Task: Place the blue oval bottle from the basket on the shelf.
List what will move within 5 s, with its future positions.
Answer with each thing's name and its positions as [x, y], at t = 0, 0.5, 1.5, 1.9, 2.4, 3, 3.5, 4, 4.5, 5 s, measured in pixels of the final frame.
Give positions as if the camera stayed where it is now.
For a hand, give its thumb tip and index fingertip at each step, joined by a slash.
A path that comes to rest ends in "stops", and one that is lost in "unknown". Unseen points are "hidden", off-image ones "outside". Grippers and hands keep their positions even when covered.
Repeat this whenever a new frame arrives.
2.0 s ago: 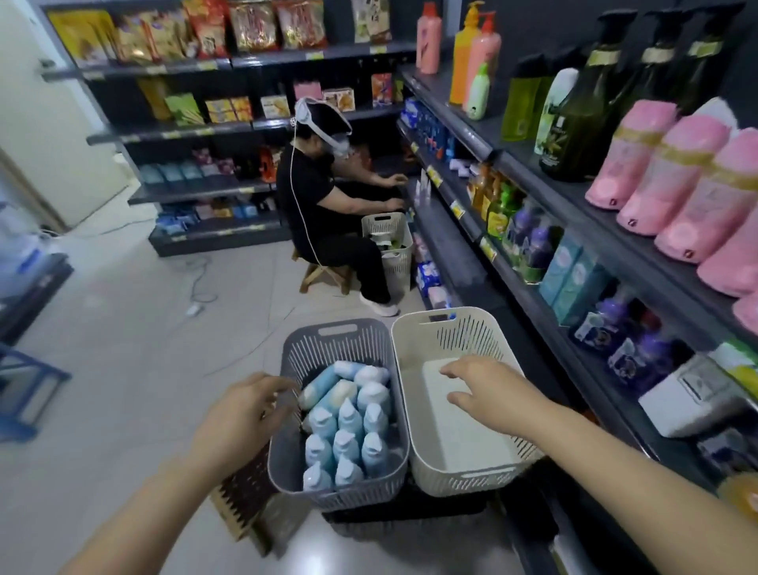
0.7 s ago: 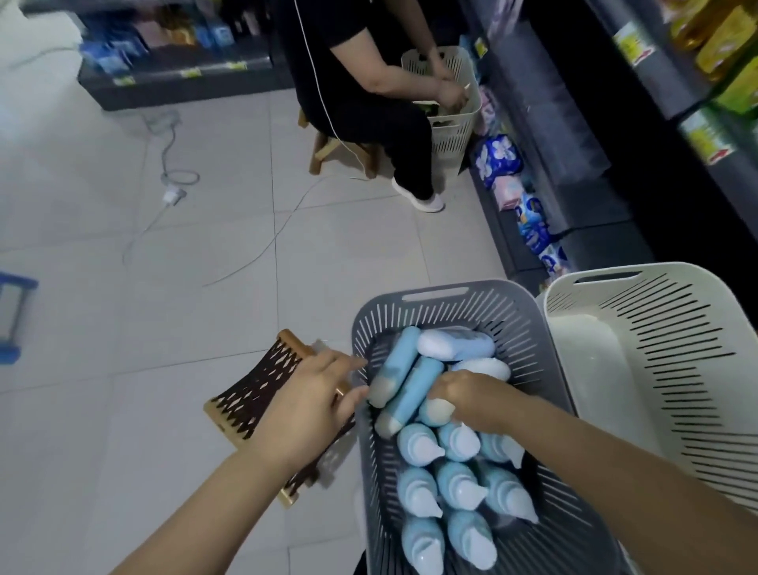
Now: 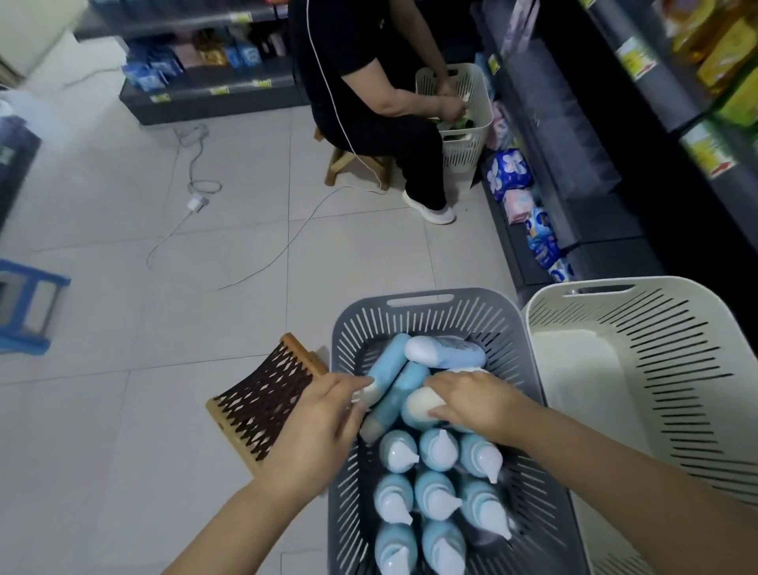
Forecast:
blue oval bottle with cream cap: [423, 408] [370, 347] [243, 414] [245, 397] [297, 369] hidden hidden hidden hidden hidden
blue oval bottle with cream cap: [383, 369] [381, 374] [377, 386] [391, 370] [525, 357] hidden hidden hidden hidden hidden
left hand: [369, 404]/[374, 381] [384, 374]/[352, 334] [258, 421]/[234, 410] [263, 410]/[233, 387] [343, 413]/[277, 336] unknown
right hand: [427, 404]/[430, 381] [420, 279]/[405, 285] [389, 386]/[377, 373] [389, 381]/[383, 352] [553, 339]/[538, 322] unknown

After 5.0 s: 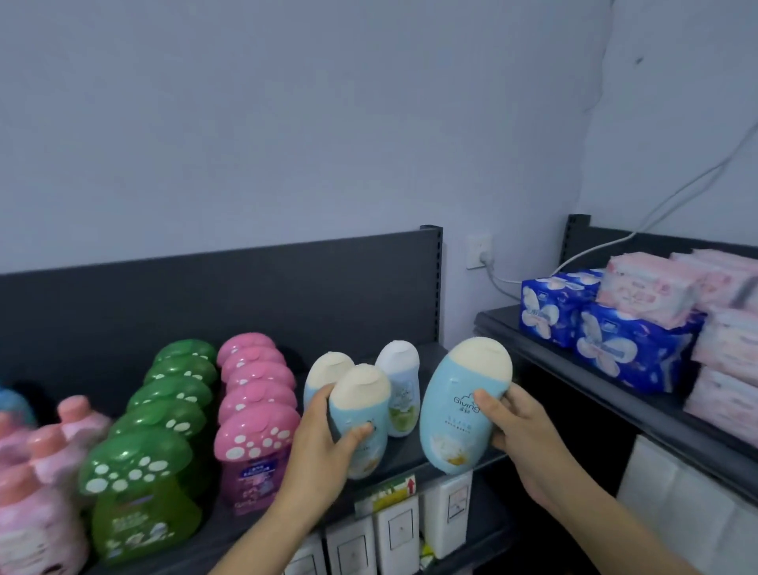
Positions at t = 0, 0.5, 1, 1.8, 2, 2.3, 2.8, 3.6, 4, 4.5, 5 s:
blue oval bottle with cream cap: [360, 421] [349, 429] [347, 432] [336, 433] [333, 432] [334, 430] [329, 422] stops
blue oval bottle with cream cap: [464, 404] [453, 387] [456, 391] [429, 375] [421, 377] [415, 372] [405, 329] [388, 272] [364, 321] [339, 348] [340, 351]
left hand: [368, 427]/[354, 387] [364, 426]/[350, 386] [356, 432]/[334, 374] [343, 400]/[355, 366] [335, 392]/[356, 364] [348, 393]/[357, 357] [282, 423]/[279, 395] [318, 323]/[314, 301] [317, 308]/[320, 298] [318, 324]/[323, 314] [316, 334]/[318, 328]
right hand: [473, 397]/[467, 385] [473, 381]/[443, 366] [484, 392]/[438, 372] [454, 374]/[415, 356] [446, 376]/[408, 357] [441, 372]/[405, 351] [434, 330]/[400, 310] [390, 264]/[386, 254] [366, 317]/[363, 308] [340, 350]/[343, 342] [346, 354]/[332, 338]

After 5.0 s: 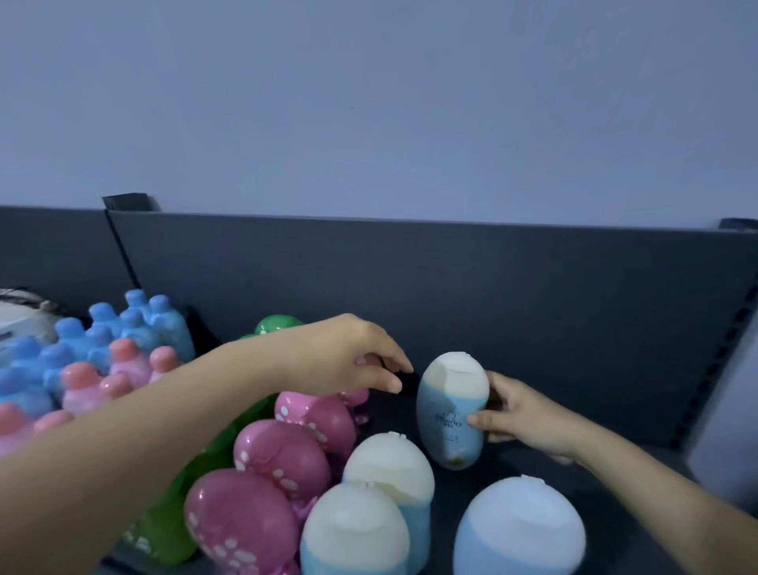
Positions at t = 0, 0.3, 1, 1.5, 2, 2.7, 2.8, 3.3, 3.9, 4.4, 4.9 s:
blue oval bottle with cream cap: [452, 410] [422, 425] [418, 430] [405, 431] [402, 435] [402, 435] [402, 435] hidden hidden hidden hidden
left hand: [401, 384]/[417, 369] [394, 398]/[409, 364] [414, 401]/[426, 375] [402, 422]/[411, 392] [390, 382]/[405, 353] outside outside unknown
right hand: [462, 417]/[452, 380] [431, 438]/[417, 394] [435, 396]/[419, 391] [411, 414]/[409, 415] [412, 406]/[410, 387] [239, 361]/[225, 316] [104, 382]/[96, 332] outside outside outside outside

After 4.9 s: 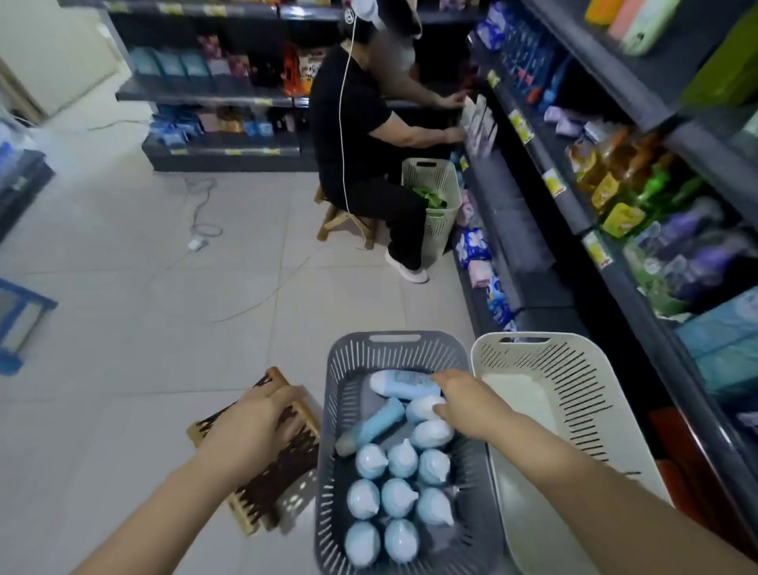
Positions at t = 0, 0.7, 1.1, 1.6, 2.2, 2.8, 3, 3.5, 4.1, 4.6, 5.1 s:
blue oval bottle with cream cap: [371, 427] [371, 427] [371, 427] [371, 427] [371, 427] [371, 427] [371, 428] [370, 427] [400, 361] [465, 468] hidden
pale blue oval bottle with green label: [425, 409] [416, 409] [417, 409] [401, 381] [277, 394] [261, 441] [266, 434] [275, 435] [306, 381] [387, 445] hidden
left hand: [307, 413]/[309, 386] [313, 397]/[313, 387] [323, 406]/[328, 389] [361, 390]/[352, 360] [299, 398]/[276, 392] [282, 438]/[261, 438] [286, 433]/[264, 434] [294, 435]/[272, 430] [333, 380]/[318, 378] [396, 436]/[431, 442] unknown
right hand: [435, 404]/[432, 377] [418, 416]/[420, 397] [420, 411]/[421, 392] [404, 370]/[401, 353] [362, 379]/[362, 360] [367, 438]/[357, 403] [360, 438]/[363, 411] [357, 443]/[358, 420] [397, 336]/[388, 332] [480, 385]/[425, 370] unknown

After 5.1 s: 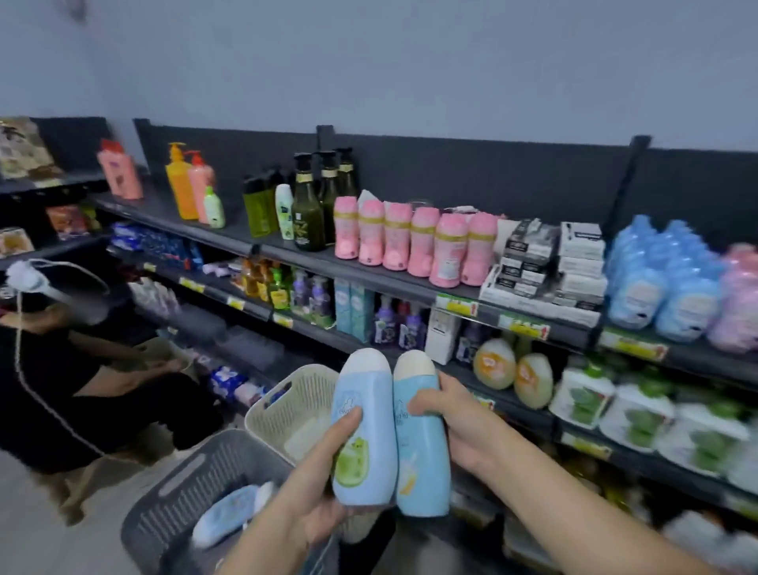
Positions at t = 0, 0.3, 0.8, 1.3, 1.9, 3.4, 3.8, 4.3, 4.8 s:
blue oval bottle with cream cap: [420, 434] [662, 444] outside outside outside outside outside outside outside
pale blue oval bottle with green label: [364, 427] [628, 428] outside outside outside outside outside outside outside
left hand: [376, 423]/[394, 419] [597, 413]/[618, 422] outside outside outside outside outside outside outside
right hand: [408, 415]/[395, 382] [669, 429]/[615, 384] outside outside outside outside outside outside outside

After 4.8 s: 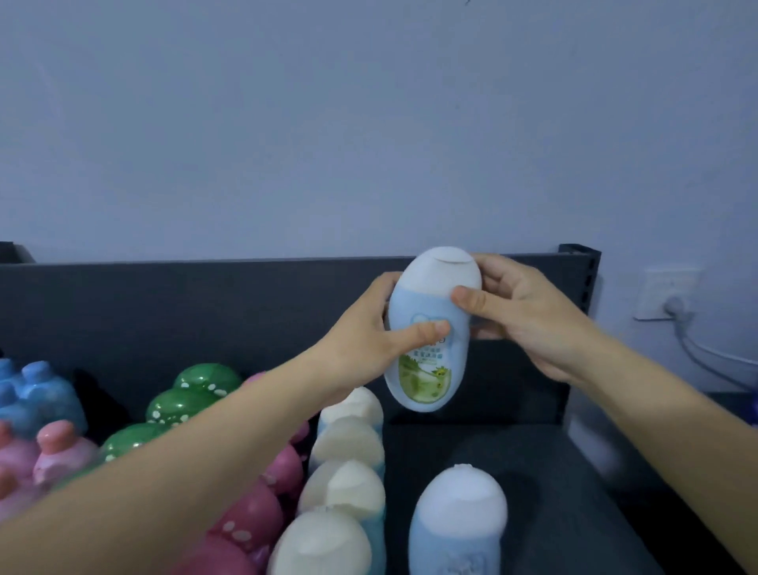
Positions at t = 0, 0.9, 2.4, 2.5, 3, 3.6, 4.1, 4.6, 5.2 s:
pale blue oval bottle with green label: [431, 328] [467, 437] [454, 462] [453, 461] [450, 462] outside hidden hidden hidden
pale blue oval bottle with green label: [458, 528] [458, 528] [448, 541] [446, 541] [444, 540] outside hidden hidden hidden
left hand: [446, 326]/[427, 285] [436, 395]/[441, 380] [451, 446]/[465, 420] [451, 445]/[463, 419] [447, 444]/[458, 411] outside/[72, 484] unknown
right hand: [452, 290]/[438, 262] [482, 398]/[460, 390] outside/[475, 548] outside/[472, 549] outside/[471, 547] outside/[235, 555] unknown

